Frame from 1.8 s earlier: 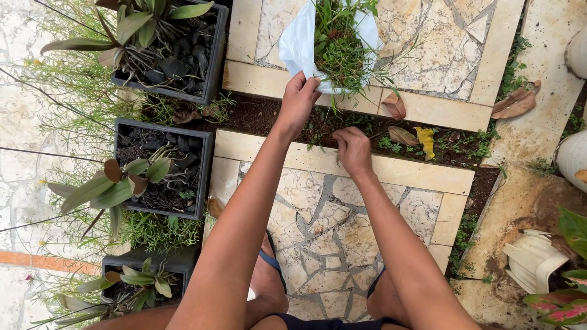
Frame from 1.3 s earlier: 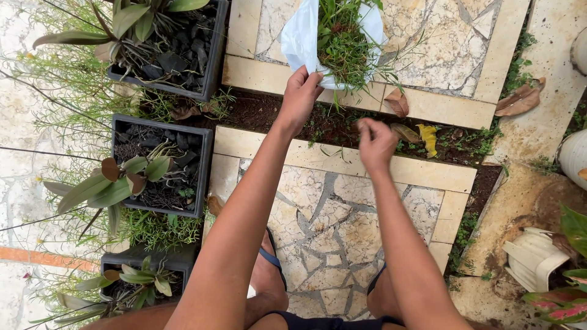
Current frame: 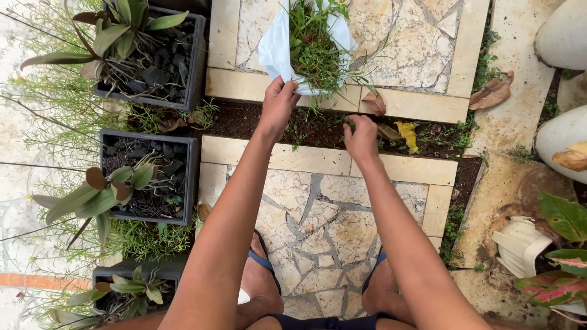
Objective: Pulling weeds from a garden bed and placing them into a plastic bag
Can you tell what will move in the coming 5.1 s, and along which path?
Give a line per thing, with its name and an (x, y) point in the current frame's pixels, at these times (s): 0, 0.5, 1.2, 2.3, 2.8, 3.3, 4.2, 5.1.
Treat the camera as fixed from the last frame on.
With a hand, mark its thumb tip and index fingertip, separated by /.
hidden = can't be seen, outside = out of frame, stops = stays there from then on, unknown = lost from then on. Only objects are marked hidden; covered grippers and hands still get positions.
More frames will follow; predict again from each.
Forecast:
pale blue plastic bag of weeds: (307, 46) (306, 47) (306, 44) (304, 48) (327, 50) (356, 59) (344, 48) (346, 50)
yellow leaf: (407, 136) (407, 136) (407, 136) (407, 136) (407, 136) (389, 134) (372, 65) (374, 66)
left hand: (296, 84)/(297, 74) (297, 81)/(298, 70) (296, 83)/(297, 72) (296, 87)/(294, 94) (334, 88)/(327, 98) (356, 100)/(346, 114) (333, 94)/(338, 102) (339, 94)/(344, 97)
right hand: (347, 124)/(347, 118) (330, 122)/(330, 119) (335, 123)/(334, 117) (333, 74)/(332, 50) (395, 123)/(398, 109) (382, 139)/(389, 127) (351, 84)/(346, 89) (379, 107)/(375, 100)

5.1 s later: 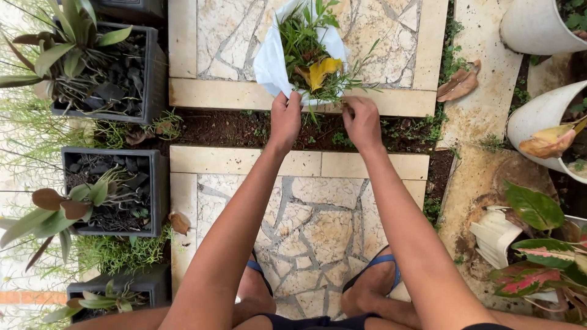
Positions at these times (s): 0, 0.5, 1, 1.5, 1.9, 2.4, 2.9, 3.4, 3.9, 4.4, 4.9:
pale blue plastic bag of weeds: (300, 55) (296, 53) (302, 56) (305, 56) (303, 57) (304, 57) (305, 60) (304, 62) stops
yellow leaf: (323, 71) (326, 66) (329, 62) (334, 68) (333, 68) (334, 68) (334, 69) (334, 70) (330, 71) (335, 71) (339, 70)
pinkish-brown dry leaf: (349, 109) (313, 66) (317, 82) (314, 88) (313, 88) (314, 89) (315, 90) (315, 90) (311, 93) (304, 108) (316, 97)
small leafy green weed: (340, 139) (340, 139) (340, 139) (338, 137) (336, 137) (350, 135) (359, 137) (352, 136) (367, 126) hidden hidden
left hand: (298, 99)/(304, 101) (303, 99)/(308, 106) (307, 91)/(305, 100) (308, 101)/(308, 90) (305, 102)/(305, 92) (307, 102)/(310, 94) (307, 103)/(310, 96) (305, 104)/(307, 95) (301, 109)/(305, 100) (297, 117)/(302, 125) (301, 113)/(305, 121)
right hand: (345, 108)/(340, 101) (319, 76)/(309, 63) (362, 91)/(353, 72) (335, 141)/(337, 129) (337, 137)/(335, 133) (351, 138)/(347, 136) (363, 138)/(359, 134) (355, 140)/(356, 133) (367, 129)/(362, 128) (312, 94)/(307, 86) (309, 96)/(310, 95)

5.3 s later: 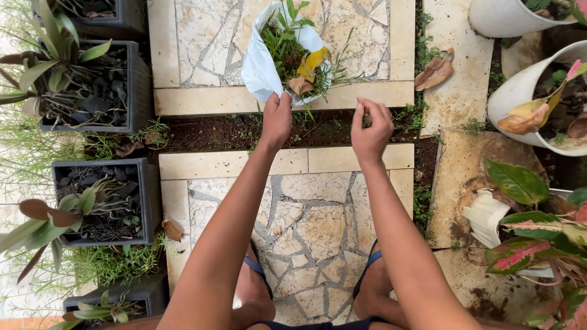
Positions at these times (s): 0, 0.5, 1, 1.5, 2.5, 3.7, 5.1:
yellow leaf: (314, 61) (313, 58) (309, 63) (308, 68) (305, 63) (306, 62) (303, 69)
pinkish-brown dry leaf: (301, 85) (301, 85) (296, 88) (292, 92) (287, 85) (287, 85) (284, 91)
left hand: (286, 99)/(293, 102) (288, 99)/(291, 105) (283, 103)/(290, 107) (278, 105)/(286, 109) (270, 98)/(278, 98) (269, 97)/(276, 97) (267, 103)/(274, 105)
right hand: (360, 106)/(357, 101) (337, 128)/(341, 121) (340, 122)/(340, 122) (312, 88)/(309, 86) (302, 129)/(303, 122) (302, 120)/(304, 117) (302, 110)/(297, 105)

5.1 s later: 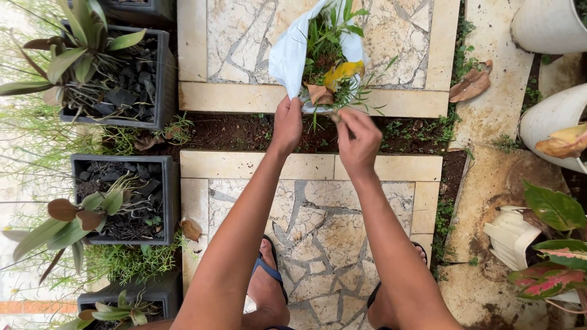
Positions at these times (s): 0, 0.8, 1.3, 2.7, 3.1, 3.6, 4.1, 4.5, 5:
pale blue plastic bag of weeds: (316, 57) (333, 57) (351, 63) (384, 71) (382, 71) (375, 76) (375, 71) (379, 60) (381, 53)
yellow leaf: (342, 73) (360, 58) (376, 60) (410, 74) (408, 76) (400, 90) (401, 87) (405, 61) (407, 56)
pinkish-brown dry leaf: (320, 94) (343, 86) (363, 90) (390, 100) (387, 101) (375, 110) (377, 98) (379, 88) (378, 85)
small weed tuft with roots: hidden hidden (390, 129) (406, 130) (414, 118) (456, 100) (383, 107) hidden hidden
left hand: (300, 106)/(307, 109) (329, 102)/(328, 109) (350, 105)/(347, 112) (376, 114)/(373, 123) (371, 115)/(369, 123) (359, 122)/(358, 131) (358, 121)/(359, 130) (366, 101)/(367, 110) (365, 99)/(366, 105)
right hand: (338, 117)/(334, 111) (388, 114)/(385, 94) (383, 140)/(395, 131) (404, 131)/(408, 129) (412, 125)/(414, 118) (444, 109)/(443, 98) (386, 115)/(376, 105) (408, 137)/(406, 130) (386, 147)/(381, 139)

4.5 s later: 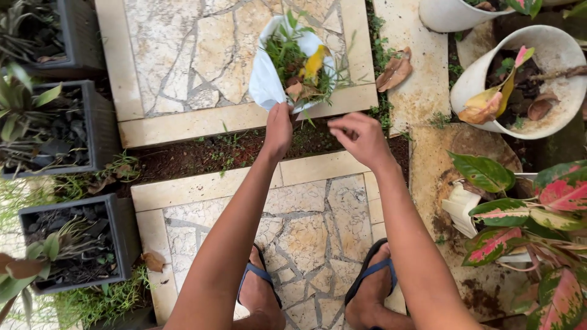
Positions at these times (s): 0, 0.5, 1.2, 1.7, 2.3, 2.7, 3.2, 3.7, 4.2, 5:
pale blue plastic bag of weeds: (291, 66) (289, 60) (289, 60) (290, 62) (290, 63) (291, 66) (297, 70) (304, 67) (310, 66) (313, 66)
yellow leaf: (314, 62) (313, 58) (314, 57) (314, 59) (315, 62) (316, 70) (320, 68) (325, 58) (333, 58) (336, 59)
pinkish-brown dry leaf: (298, 92) (295, 89) (297, 89) (297, 92) (296, 94) (296, 100) (304, 98) (318, 91) (325, 91) (327, 92)
small green weed sprigs: hidden hidden hidden hidden hidden hidden hidden (368, 112) (367, 113) (358, 125)
left hand: (290, 106)/(294, 114) (286, 104)/(289, 110) (288, 105)/(288, 113) (288, 106)/(290, 113) (288, 108)/(287, 115) (286, 115)/(286, 123) (297, 111)/(294, 122) (312, 106)/(308, 116) (319, 106)/(319, 115) (321, 107)/(318, 117)
right hand: (334, 131)/(330, 125) (329, 145)/(324, 138) (337, 126)/(336, 127) (333, 141)/(330, 131) (337, 131)/(337, 132) (331, 122)/(329, 124) (349, 105)/(344, 91) (363, 118)/(372, 112) (365, 118)/(367, 117) (358, 130)/(361, 124)

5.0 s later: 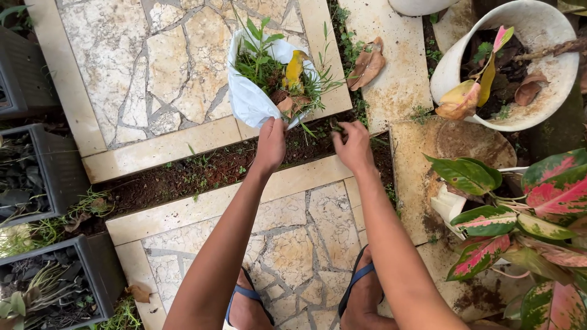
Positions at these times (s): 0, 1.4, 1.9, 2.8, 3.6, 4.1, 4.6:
pale blue plastic bag of weeds: (271, 79) (270, 81) (270, 82) (266, 93) (280, 79) (279, 80) (289, 81)
yellow leaf: (294, 69) (294, 71) (295, 77) (299, 98) (303, 68) (304, 67) (314, 65)
pinkish-brown dry leaf: (290, 105) (288, 106) (283, 114) (270, 127) (295, 105) (300, 102) (308, 102)
left hand: (285, 122)/(283, 133) (282, 123)/(281, 135) (276, 128)/(273, 140) (263, 142)/(263, 152) (287, 121)/(283, 131) (294, 121)/(290, 130) (304, 120)/(298, 130)
right hand: (336, 133)/(340, 126) (339, 134)/(337, 131) (338, 133)/(339, 126) (278, 130)/(269, 115) (358, 134)/(363, 118) (358, 128)/(360, 125) (364, 122)/(365, 122)

